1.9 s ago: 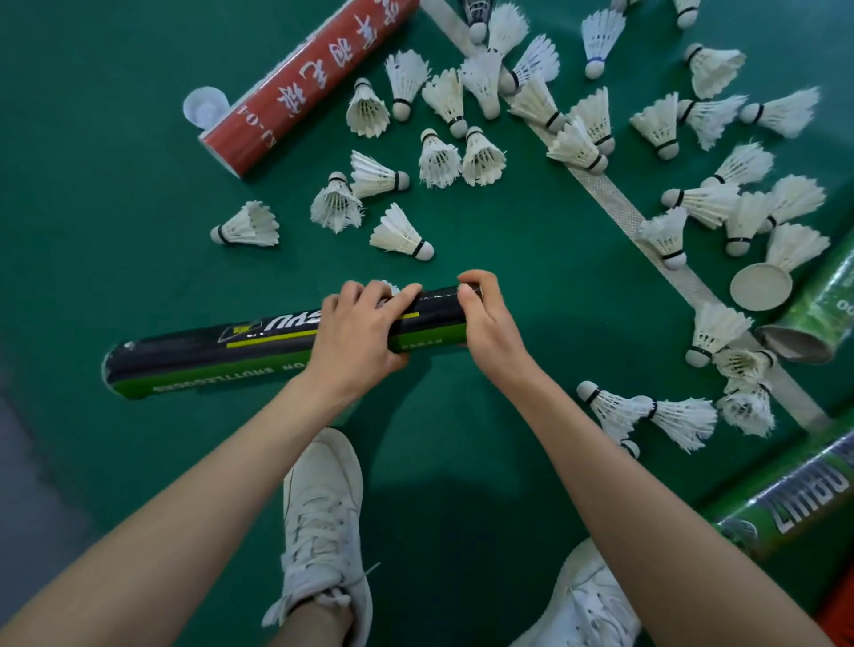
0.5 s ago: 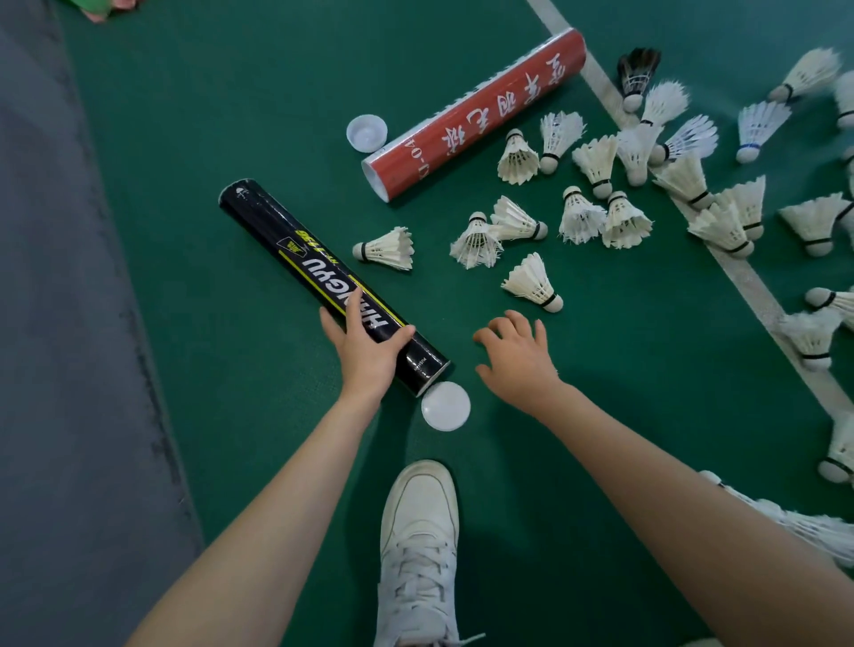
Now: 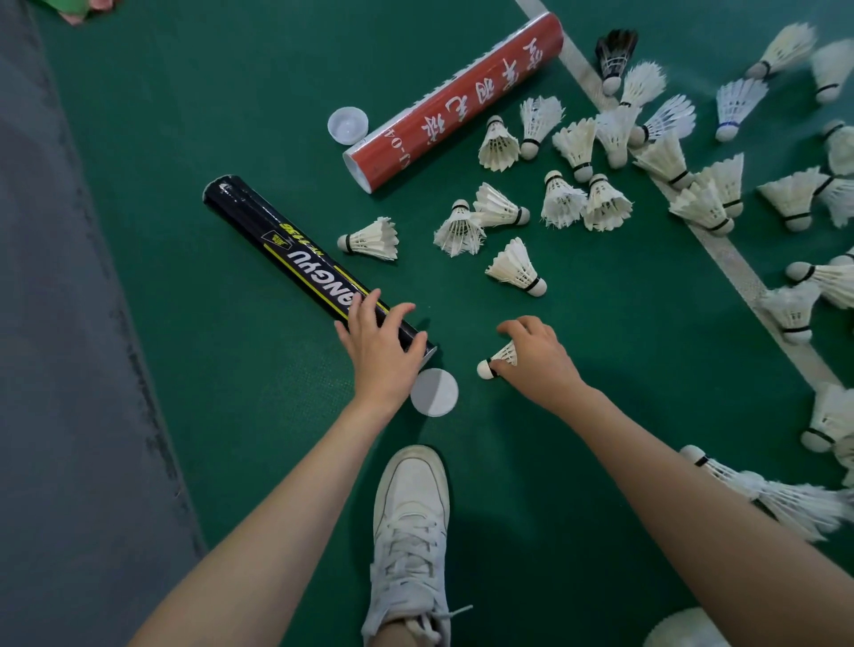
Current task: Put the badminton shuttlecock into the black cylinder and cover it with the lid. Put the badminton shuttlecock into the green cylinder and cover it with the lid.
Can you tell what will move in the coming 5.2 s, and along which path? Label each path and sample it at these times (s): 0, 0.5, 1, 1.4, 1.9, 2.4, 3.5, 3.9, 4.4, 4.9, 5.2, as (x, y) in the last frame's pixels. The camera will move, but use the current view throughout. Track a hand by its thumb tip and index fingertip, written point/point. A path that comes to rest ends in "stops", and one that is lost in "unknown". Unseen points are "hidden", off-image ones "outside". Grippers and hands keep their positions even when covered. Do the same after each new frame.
black and green Hangyu tube: (318, 271) (323, 276) (465, 193) (579, 247) (515, 280) (436, 307) (327, 282) (314, 268) stops
white shuttlecock: (499, 362) (499, 362) (499, 362) (499, 362) (499, 362) (499, 362) (518, 346) (535, 349) (586, 319) stops
left hand: (420, 330)/(411, 305) (417, 321)/(352, 316) (498, 349)/(455, 272) (449, 311)/(491, 233) (494, 330)/(505, 252) (446, 341)/(438, 272) (389, 307)/(349, 266) (534, 358)/(532, 330) (729, 502)/(759, 462) (790, 496)/(800, 439) outside
right hand: (495, 356)/(501, 325) (533, 351)/(535, 322) (505, 245)/(516, 231) (692, 197)/(731, 222) (694, 228)/(733, 206) (616, 258)/(622, 236) (525, 354)/(528, 317) (558, 367)/(579, 318) (847, 552)/outside outside (838, 433)/outside

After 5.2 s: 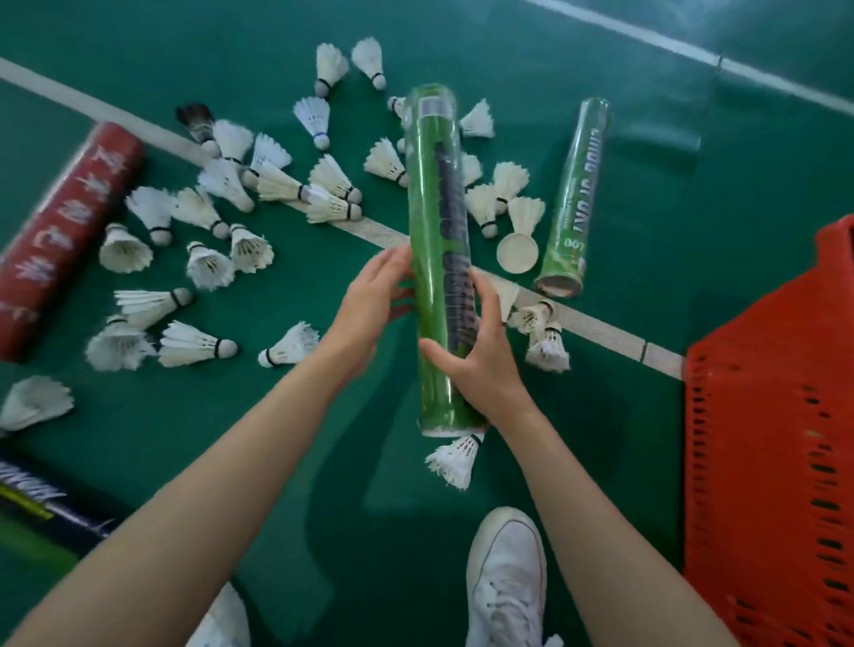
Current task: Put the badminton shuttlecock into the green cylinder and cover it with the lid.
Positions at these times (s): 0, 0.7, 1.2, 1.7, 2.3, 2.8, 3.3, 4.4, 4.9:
green tube with barcode sticker: (443, 260) (243, 407) (112, 500) (68, 553) (61, 531) (19, 563) (42, 559) (237, 495) (222, 492)
white shuttlecock: (290, 347) (290, 347) (290, 347) (258, 319) hidden hidden hidden hidden hidden
white shuttlecock: (195, 345) (195, 345) (195, 345) (195, 345) (195, 345) (203, 325) (215, 299) hidden hidden
white shuttlecock: (453, 396) (453, 396) (453, 396) (453, 396) (453, 396) hidden hidden (447, 393) (415, 342)
left hand: (407, 250)/(420, 256) (299, 394)/(283, 334) (170, 482)/(124, 419) (167, 493)/(128, 426) (145, 486)/(88, 424) (101, 505)/(33, 453) (140, 494)/(89, 428) (333, 459)/(309, 387) (308, 461)/(281, 386)
right hand: (415, 342)/(462, 272) (348, 278)/(351, 265) (290, 370)/(256, 322) (265, 318)/(265, 328) (224, 337)/(213, 328) (217, 353)/(173, 344) (212, 290)/(218, 295) (452, 383)/(478, 367) (426, 339)/(435, 311)

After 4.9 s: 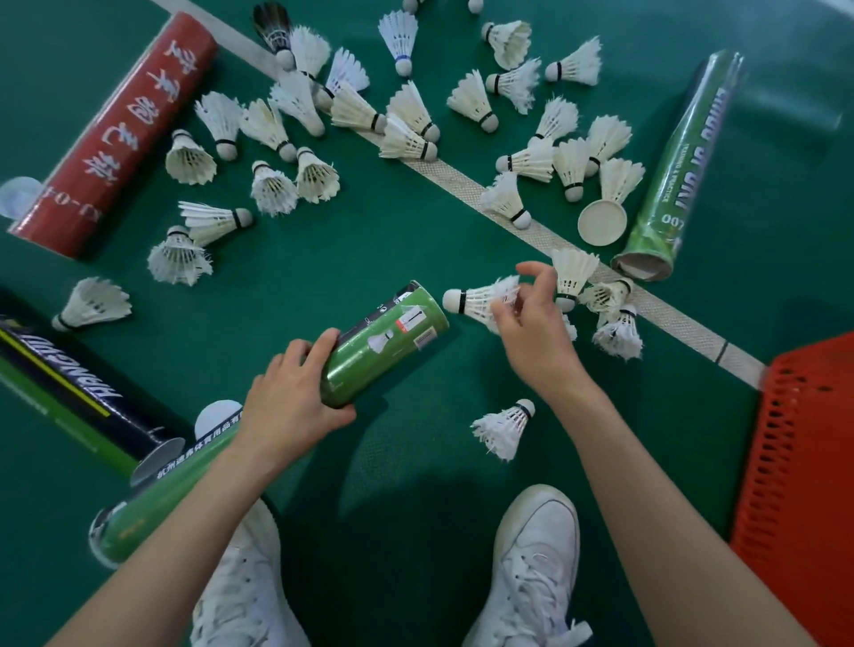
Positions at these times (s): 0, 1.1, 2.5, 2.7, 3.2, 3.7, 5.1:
green tube with barcode sticker: (271, 420) (271, 462) (249, 408) (279, 412) (301, 418) (285, 408) (301, 346)
white shuttlecock: (567, 328) (567, 328) (567, 328) (567, 328) (527, 330) (455, 277) hidden
white shuttlecock: (571, 275) (571, 275) (571, 275) (571, 275) (571, 275) (571, 275) (493, 203)
left hand: (357, 405)/(337, 325) (368, 448)/(364, 371) (328, 395)/(304, 314) (361, 397)/(343, 318) (393, 403)/(382, 328) (368, 394)/(350, 314) (389, 329)/(360, 250)
right hand: (499, 300)/(512, 270) (541, 441)/(473, 391) (400, 255)/(369, 243) (459, 257)/(408, 269) (537, 320)/(548, 295) (478, 272)/(479, 246) (517, 183)/(519, 165)

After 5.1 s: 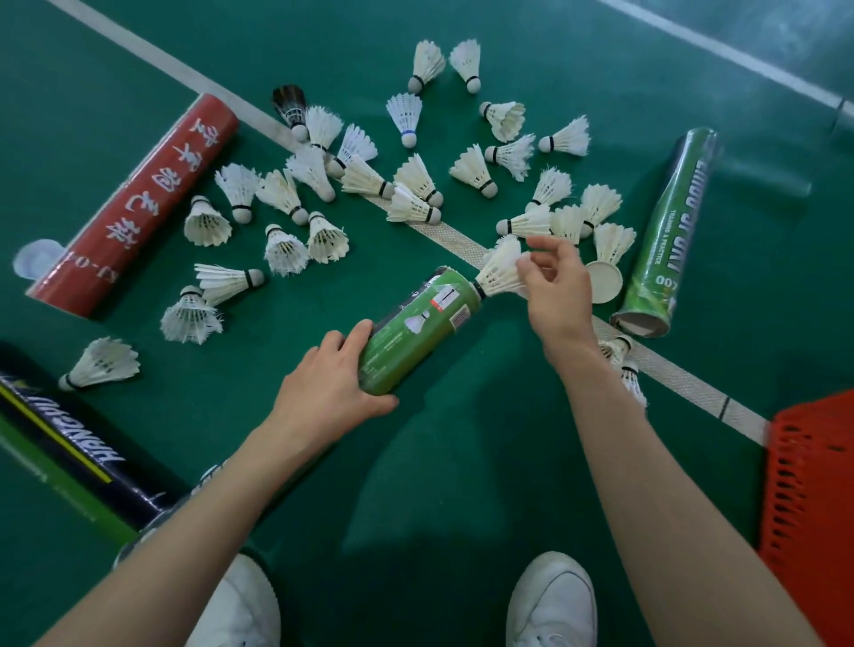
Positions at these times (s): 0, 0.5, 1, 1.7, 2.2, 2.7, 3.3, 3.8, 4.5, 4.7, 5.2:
green tube with barcode sticker: (314, 411) (260, 422) (274, 371) (274, 374) (226, 421) (160, 450) (145, 437) (150, 461) (162, 439) (143, 436) (117, 445)
white shuttlecock: (499, 271) (440, 275) hidden hidden hidden hidden hidden hidden hidden hidden hidden
white shuttlecock: (506, 261) (506, 261) (489, 260) (465, 244) (390, 257) hidden hidden hidden hidden hidden hidden
white shuttlecock: (326, 237) (326, 237) (326, 237) (326, 237) (326, 237) (326, 237) (325, 230) (337, 251) (331, 271) hidden hidden
left hand: (401, 393)/(373, 315) (361, 395)/(342, 312) (367, 351)/(351, 285) (364, 345)/(338, 278) (318, 387)/(285, 306) (266, 386)/(224, 315) (238, 380)/(192, 316) (248, 406)/(204, 333) (261, 401)/(219, 322) (244, 386)/(199, 314) (217, 381)/(164, 322)
right hand: (522, 254)/(524, 238) (461, 261)/(452, 251) (483, 266)/(481, 240) (467, 232)/(469, 243) (393, 240)/(390, 230) (286, 215)/(267, 226) (299, 223)/(318, 216) (341, 239)/(329, 213) (311, 246)/(313, 230) (274, 234)/(266, 232) (265, 224)/(279, 232)

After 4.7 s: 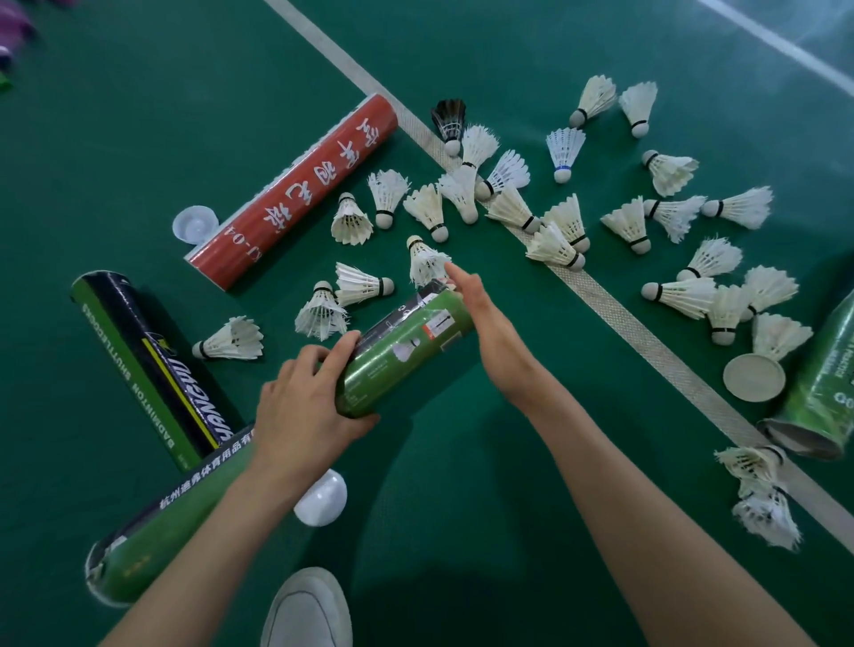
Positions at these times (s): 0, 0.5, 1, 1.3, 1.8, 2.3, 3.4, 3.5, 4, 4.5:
green tube with barcode sticker: (283, 440) (250, 437) (274, 461) (287, 482) (220, 467) (203, 448) (255, 494) (254, 482) (215, 482) (197, 475)
white shuttlecock: (426, 261) (421, 261) (471, 290) (471, 315) hidden hidden hidden hidden hidden hidden
white shuttlecock: (362, 285) (362, 285) (362, 285) (362, 285) (362, 285) (363, 288) (414, 296) (398, 294) hidden hidden
white shuttlecock: (322, 312) (322, 312) (322, 312) (322, 312) (322, 312) (322, 312) (322, 312) (322, 312) (322, 312) (343, 300)
left hand: (380, 410)/(353, 325) (347, 393)/(310, 321) (371, 429)/(342, 341) (386, 454)/(359, 360) (315, 416)/(270, 343) (293, 392)/(240, 328) (352, 454)/(316, 369) (343, 442)/(302, 361) (294, 435)/(243, 368) (281, 426)/(229, 360)
right hand: (472, 274)/(441, 260) (420, 241)/(423, 248) (483, 284)/(478, 253) (489, 299)/(467, 271) (381, 287)/(371, 280) (389, 297)/(364, 281) (427, 281)/(413, 256) (412, 285)/(390, 265) (359, 295)/(343, 301) (346, 275)/(341, 288)

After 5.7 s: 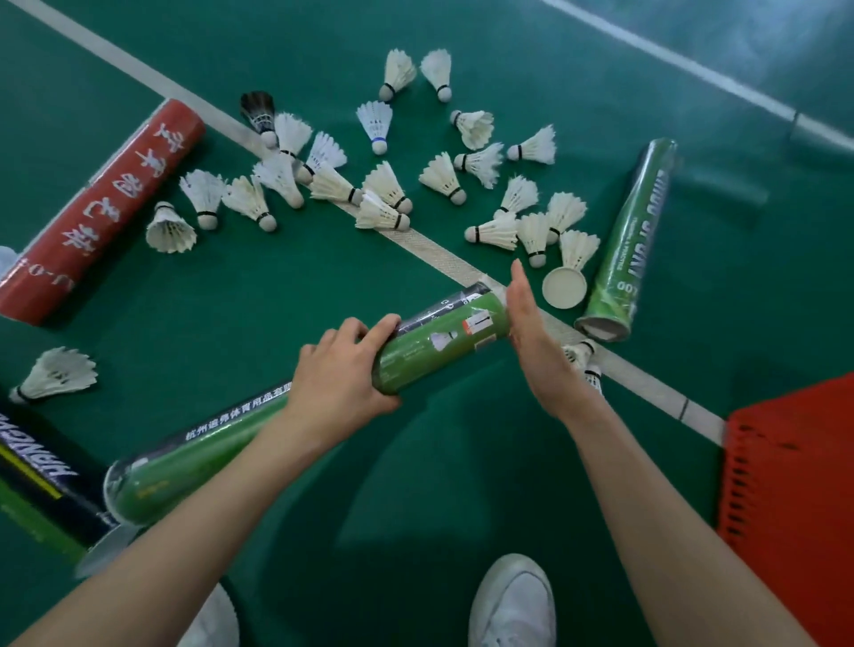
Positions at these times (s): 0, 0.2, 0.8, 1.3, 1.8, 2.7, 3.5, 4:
green tube with barcode sticker: (310, 403) (359, 392) (359, 405) (351, 414) (349, 407) (363, 400) (348, 389) (365, 386)
white shuttlecock: (503, 302) (551, 323) hidden hidden hidden hidden hidden hidden
white shuttlecock: (592, 379) (592, 379) (584, 386) (572, 390) (556, 349) (537, 344) hidden hidden
white shuttlecock: (578, 355) (578, 355) (578, 355) (578, 355) (573, 354) (563, 353) (560, 321) (544, 312)
left hand: (401, 392)/(395, 308) (435, 394)/(436, 318) (439, 410)/(445, 333) (428, 419)/(433, 343) (417, 417)/(427, 341) (433, 407)/(441, 333) (412, 394)/(411, 321) (417, 405)/(422, 329)
right hand: (514, 278)/(513, 255) (552, 295)/(532, 289) (592, 391)/(606, 387) (565, 384)/(583, 372) (573, 341)/(567, 345) (577, 328)/(557, 317) (596, 335)/(564, 322) (559, 322)/(546, 294)

